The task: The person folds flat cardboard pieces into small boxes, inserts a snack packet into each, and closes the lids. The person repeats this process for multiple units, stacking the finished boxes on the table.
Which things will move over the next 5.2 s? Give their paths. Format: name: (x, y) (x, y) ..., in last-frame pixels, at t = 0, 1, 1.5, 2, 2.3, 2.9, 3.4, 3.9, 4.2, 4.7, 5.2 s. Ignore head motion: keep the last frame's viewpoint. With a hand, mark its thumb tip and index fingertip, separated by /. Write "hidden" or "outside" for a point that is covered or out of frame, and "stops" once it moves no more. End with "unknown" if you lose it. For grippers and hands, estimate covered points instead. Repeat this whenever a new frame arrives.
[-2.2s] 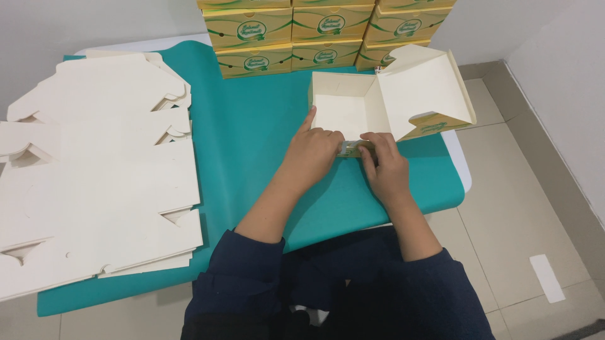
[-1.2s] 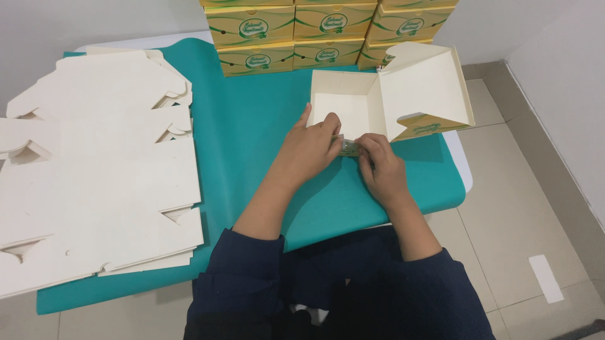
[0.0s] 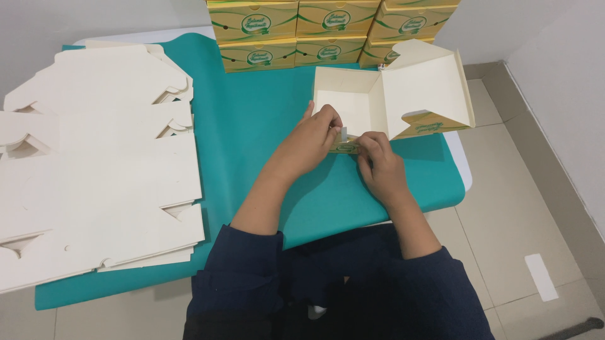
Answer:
yellow snack box: (381, 102) (381, 103) (382, 102) (380, 101) (381, 101) (383, 101) (348, 125) (318, 105) stops
thank-you card packet: hidden hidden hidden hidden hidden hidden hidden (400, 76) (397, 74) (402, 71) (305, 138)
left hand: (338, 130)/(338, 128) (340, 126)/(337, 127) (337, 124)/(336, 125) (336, 123)/(334, 126) (342, 128)/(341, 131) (350, 141)/(347, 140) (310, 100)/(304, 77) (278, 86)/(286, 82) (276, 83)/(284, 83) (276, 84)/(283, 80) (277, 87)/(286, 78)
right hand: (362, 151)/(356, 142) (364, 150)/(356, 142) (364, 149)/(355, 144) (363, 150)/(357, 145) (364, 149)/(358, 143) (363, 145)/(359, 138) (383, 154)/(375, 162) (408, 102)/(407, 86) (398, 94)/(396, 79) (422, 74)/(420, 68) (304, 139)/(308, 136)

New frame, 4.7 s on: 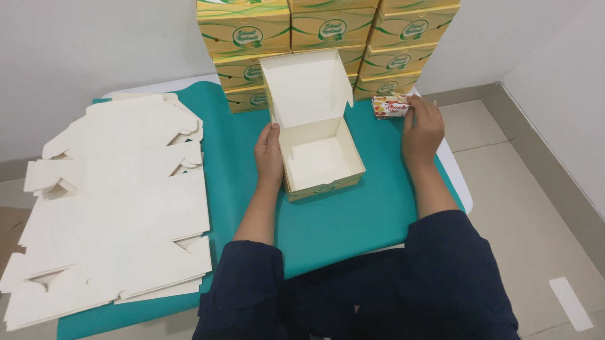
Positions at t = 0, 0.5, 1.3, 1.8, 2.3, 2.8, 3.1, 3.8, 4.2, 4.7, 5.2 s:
yellow snack box: (316, 140) (314, 139) (332, 145) (336, 149) (346, 146) (344, 147) (344, 145) (339, 144) (338, 138) (339, 130) (339, 131)
thank-you card packet: (392, 105) (305, 171) (323, 171) (326, 171) (334, 164) (332, 162) (331, 161) (326, 156) (328, 151) hidden hidden
left hand: (276, 123)/(283, 120) (277, 126)/(285, 117) (293, 126)/(294, 110) (304, 133)/(297, 108) (307, 138)/(301, 109) (308, 139)/(298, 106) (307, 135)/(297, 106) (302, 137)/(294, 106) (293, 138)/(302, 117) (310, 138)/(303, 120) (313, 141)/(312, 122)
right hand: (412, 107)/(409, 101) (303, 172)/(308, 169) (373, 125)/(380, 92) (369, 135)/(376, 102) (380, 139)/(385, 101) (378, 141)/(378, 102) (379, 142)/(377, 105) (373, 145)/(375, 102) (376, 135)/(366, 110) (377, 139)/(370, 104) (373, 142)/(371, 103)

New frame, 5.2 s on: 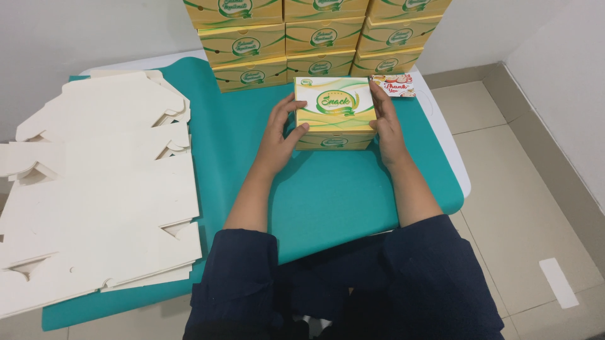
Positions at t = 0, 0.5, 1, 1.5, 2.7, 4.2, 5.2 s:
yellow snack box: (335, 112) (334, 113) (334, 112) (323, 96) outside hidden hidden
left hand: (307, 124)/(306, 103) (311, 121)/(306, 105) (304, 115)/(291, 93) (304, 107)/(279, 81) (297, 245)/(281, 210) outside/(275, 336) (253, 287)/(241, 266)
right hand: (371, 125)/(369, 83) (364, 126)/(368, 82) (362, 112)/(375, 75) (340, 127)/(356, 85) outside (154, 275)/(133, 246) (150, 257)/(121, 243)

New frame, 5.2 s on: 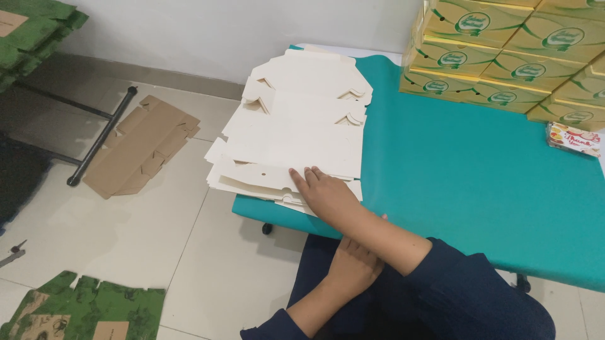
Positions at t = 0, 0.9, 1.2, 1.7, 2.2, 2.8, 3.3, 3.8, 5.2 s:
flat cardboard box blank: (295, 130) (481, 187) (489, 186) (479, 185) (483, 185) (479, 186) (477, 186) (479, 182) (482, 194)
left hand: (382, 254)/(385, 231) (350, 228)/(345, 207) (434, 276)/(448, 270) (475, 280)/(485, 276) (461, 283)/(465, 231) (460, 281)/(462, 232) (456, 280)/(461, 232) (481, 229)/(470, 194) (478, 265)/(477, 237)
right hand: (309, 193)/(294, 173) (548, 272)/(502, 237) (515, 266)/(499, 250) (502, 258)/(491, 244) (481, 246)/(481, 232) (517, 260)/(507, 247) (509, 259)/(505, 247) (504, 258)/(500, 247) (522, 191)/(506, 176)

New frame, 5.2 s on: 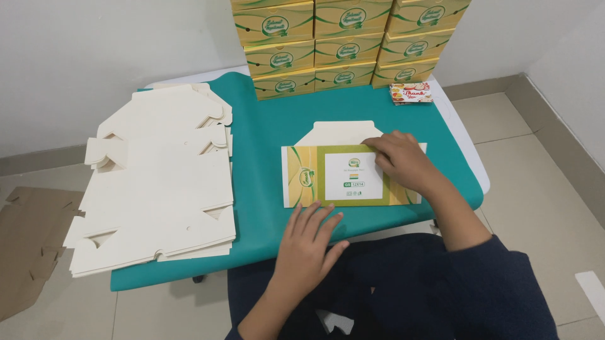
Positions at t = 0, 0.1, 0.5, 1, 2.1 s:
flat cardboard box blank: (348, 170) (348, 169) (347, 171) (348, 170) (363, 177)
left hand: (349, 241)/(340, 216) (358, 249)/(341, 209) (362, 244)/(341, 203) (359, 259)/(340, 207) (328, 225)/(305, 185)
right hand: (378, 154)/(365, 146) (370, 154)/(358, 146) (379, 208)/(375, 198) (347, 215)/(344, 205) (417, 207)/(436, 186)

